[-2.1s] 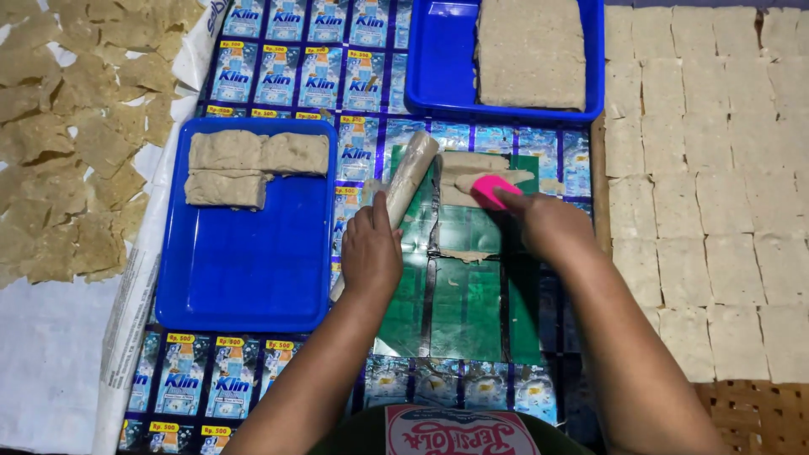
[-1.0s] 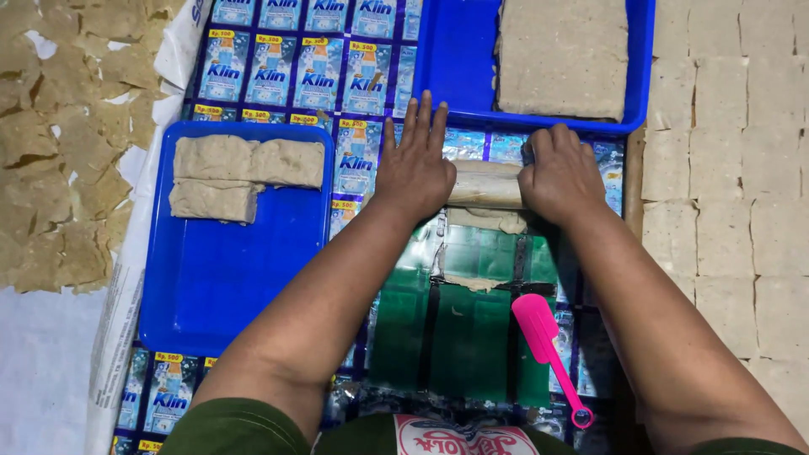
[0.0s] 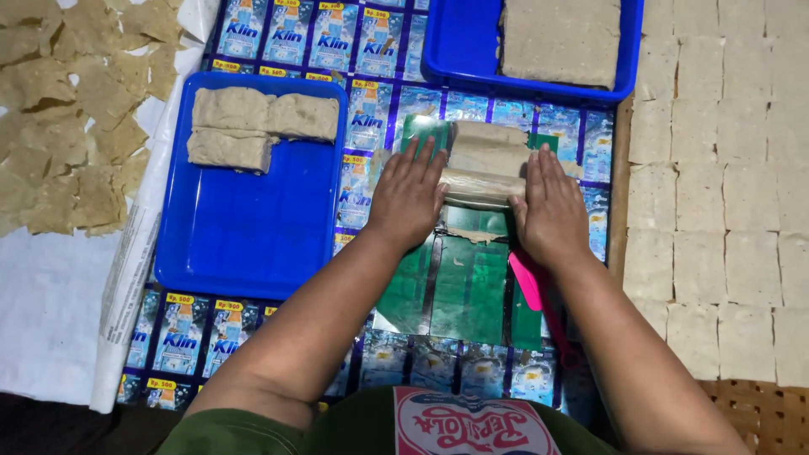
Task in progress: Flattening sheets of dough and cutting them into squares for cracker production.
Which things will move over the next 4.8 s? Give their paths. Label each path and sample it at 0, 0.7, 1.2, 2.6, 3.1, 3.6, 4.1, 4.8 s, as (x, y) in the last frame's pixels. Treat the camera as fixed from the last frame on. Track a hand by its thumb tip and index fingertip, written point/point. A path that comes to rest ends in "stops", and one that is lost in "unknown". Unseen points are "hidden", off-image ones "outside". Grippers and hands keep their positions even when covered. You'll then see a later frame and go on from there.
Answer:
wooden rolling pin: (480, 190) (482, 168) (484, 184) (478, 187) (490, 173) (476, 172) (480, 203) (475, 191)
left hand: (445, 188)/(443, 151) (444, 141)/(441, 106) (435, 142)/(431, 86) (443, 151)/(433, 116) (438, 110)/(414, 83) (441, 106)/(418, 79) (448, 159)/(449, 134) (439, 146)/(432, 112)
right hand: (512, 197)/(534, 155) (520, 148)/(539, 112) (531, 139)/(550, 103) (515, 174)/(536, 130) (460, 239)/(469, 192) (515, 194)/(528, 154) (522, 227)/(514, 191) (504, 196)/(533, 152)

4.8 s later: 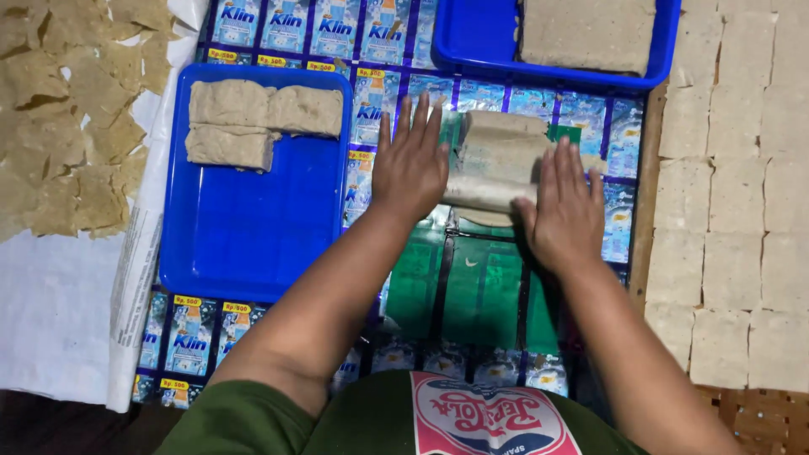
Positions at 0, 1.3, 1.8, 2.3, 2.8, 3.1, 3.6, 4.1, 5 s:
wooden rolling pin: (485, 193) (494, 265) (528, 202) (473, 180) (458, 216) (460, 224) (479, 185) (485, 158) (481, 197)
rolled dough sheet: (498, 162) (514, 189) (508, 176) (491, 149) (493, 159) (499, 160) (493, 159) (488, 179) (497, 148)
left hand: (446, 146)/(437, 107) (505, 196)/(517, 156) (546, 171)/(540, 155) (448, 151)/(443, 101) (437, 221)/(428, 179) (429, 235)/(423, 198) (454, 159)/(447, 122) (437, 107)/(420, 50) (445, 205)/(429, 161)
right hand: (517, 199)/(549, 150) (482, 321)/(529, 276) (568, 272)/(597, 239) (518, 151)/(539, 114) (502, 229)/(529, 183) (522, 248)/(519, 211) (534, 167)/(570, 131) (536, 109)/(565, 60) (518, 216)/(563, 168)

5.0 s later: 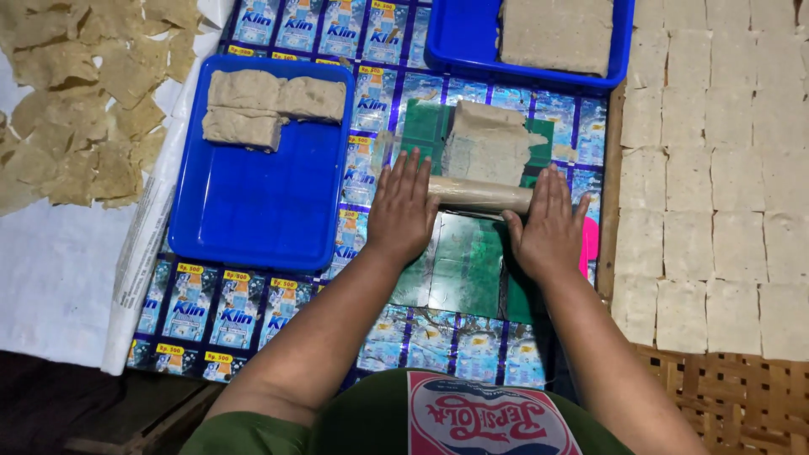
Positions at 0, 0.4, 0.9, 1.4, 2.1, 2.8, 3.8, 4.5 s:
wooden rolling pin: (473, 195) (472, 160) (477, 183) (453, 181) (401, 174) (407, 170) stops
pink plastic spatula: (588, 250) (588, 250) (588, 250) (587, 253) (611, 212) (594, 177) (541, 164) (553, 184)
rolled dough sheet: (487, 154) (475, 178) (486, 163) (498, 162) stops
left hand: (440, 199)/(428, 160) (440, 112)/(425, 75) (448, 168)/(443, 135) (432, 234)/(405, 199) (405, 237)/(391, 206) stops
right hand: (505, 214)/(544, 172) (514, 120)/(538, 89) (512, 178)/(537, 140) (583, 269)/(596, 259) (606, 229)/(617, 209) (599, 180)/(599, 184) (539, 168)/(543, 169) (554, 194)/(553, 189)

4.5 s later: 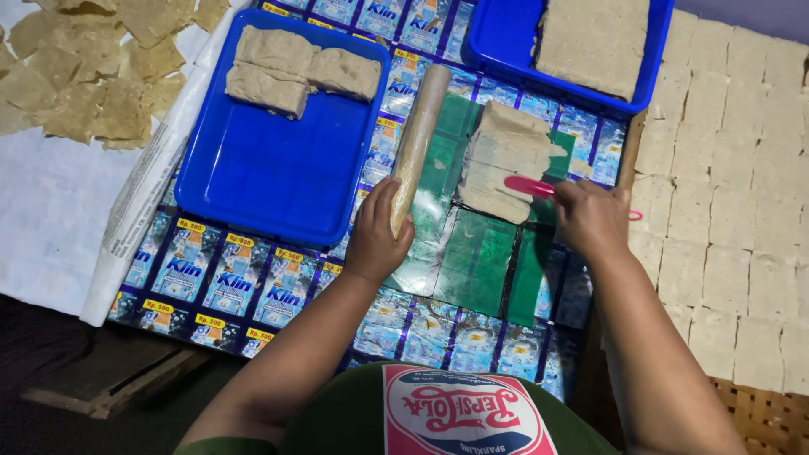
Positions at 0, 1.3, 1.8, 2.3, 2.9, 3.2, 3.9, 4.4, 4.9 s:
pink plastic spatula: (556, 195) (539, 218) (507, 220) (565, 247) (467, 264) (530, 263) (525, 227) (489, 255) (465, 234)
right hand: (556, 205)/(555, 199) (543, 224)/(541, 222) (513, 224)/(506, 221) (565, 251)/(569, 252) (471, 280)/(471, 272) (524, 272)/(534, 278) (522, 235)/(528, 241) (482, 266)/(488, 268) (459, 246)/(466, 254)

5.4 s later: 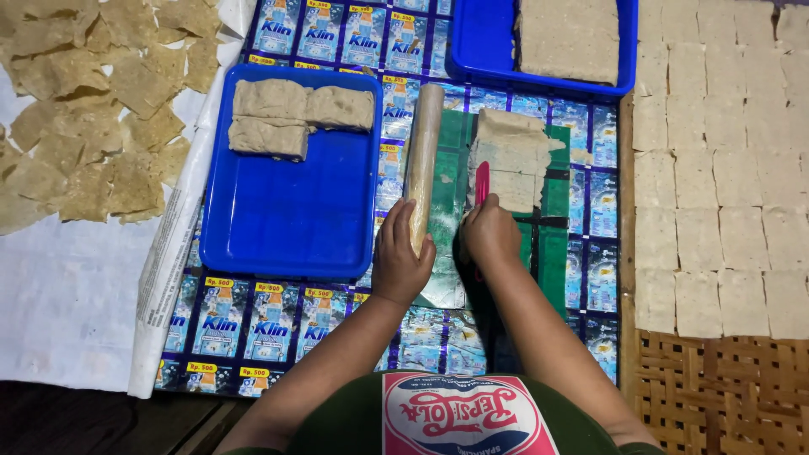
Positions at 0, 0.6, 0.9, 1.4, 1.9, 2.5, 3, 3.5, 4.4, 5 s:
pink plastic spatula: (482, 197) (576, 243) (568, 193) (571, 217) (573, 180) (559, 199) (561, 192) (562, 194) (577, 202) (577, 202)
cut dough square: hidden (509, 195) (509, 195) (515, 188) (514, 178) (492, 172) (495, 167) (449, 161) (569, 287) (643, 404)
left hand: (428, 236)/(414, 204) (425, 238)/(413, 207) (438, 248)/(425, 217) (530, 238)/(512, 194) (505, 190)/(503, 182) (499, 175)/(500, 159) (488, 172)/(486, 152) (432, 155)/(432, 149) (555, 275)/(558, 271) (629, 387)/(624, 404)
right hand: (477, 208)/(485, 213) (577, 252)/(564, 236) (583, 207)/(566, 190) (585, 227)/(574, 216) (555, 198)/(566, 191) (508, 187)/(514, 167) (525, 174)/(526, 166) (552, 218)/(554, 220) (608, 291)/(604, 287) (682, 416)/(681, 404)

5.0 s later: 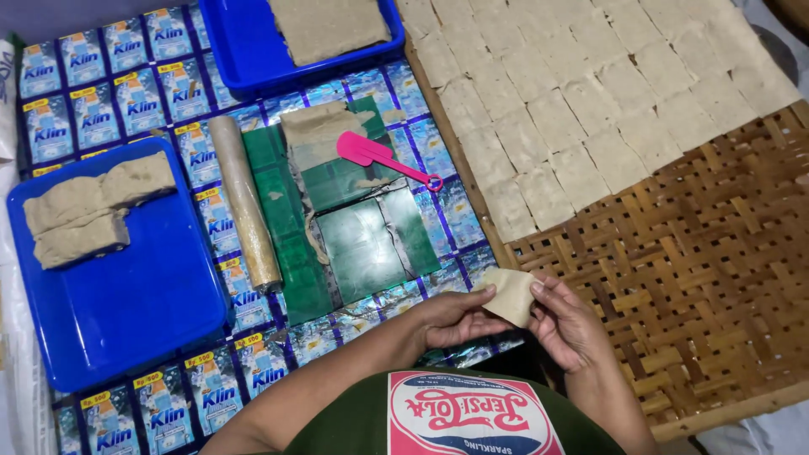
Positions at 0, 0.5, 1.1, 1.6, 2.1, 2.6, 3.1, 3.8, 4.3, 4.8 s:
pink plastic spatula: (384, 159) (384, 159) (384, 159) (384, 159) (384, 159) (393, 154) (364, 183) (369, 157) (376, 145) (396, 109)
rolled dough sheet: (320, 133) (320, 133) (320, 133) (320, 133) (320, 133) (320, 133) (320, 133) (338, 128) stops
cut dough square: (508, 294) (535, 254) (539, 260) (541, 261) (533, 250) (533, 250) (533, 250) (533, 250) (533, 250) hidden
left hand: (490, 287)/(500, 303) (498, 309)/(512, 303) (492, 298)/(499, 291) (486, 296)/(499, 290) (379, 254)/(382, 241) (329, 261)/(303, 232) (321, 255)/(299, 223) stops
right hand: (535, 288)/(534, 279) (561, 245)/(561, 232) (559, 272)/(569, 262) (566, 284)/(581, 268) (556, 277)/(555, 261) (393, 153)/(415, 167) (387, 186)/(366, 179) (379, 166)/(373, 163) (383, 170)/(383, 162) (400, 107)/(405, 106)

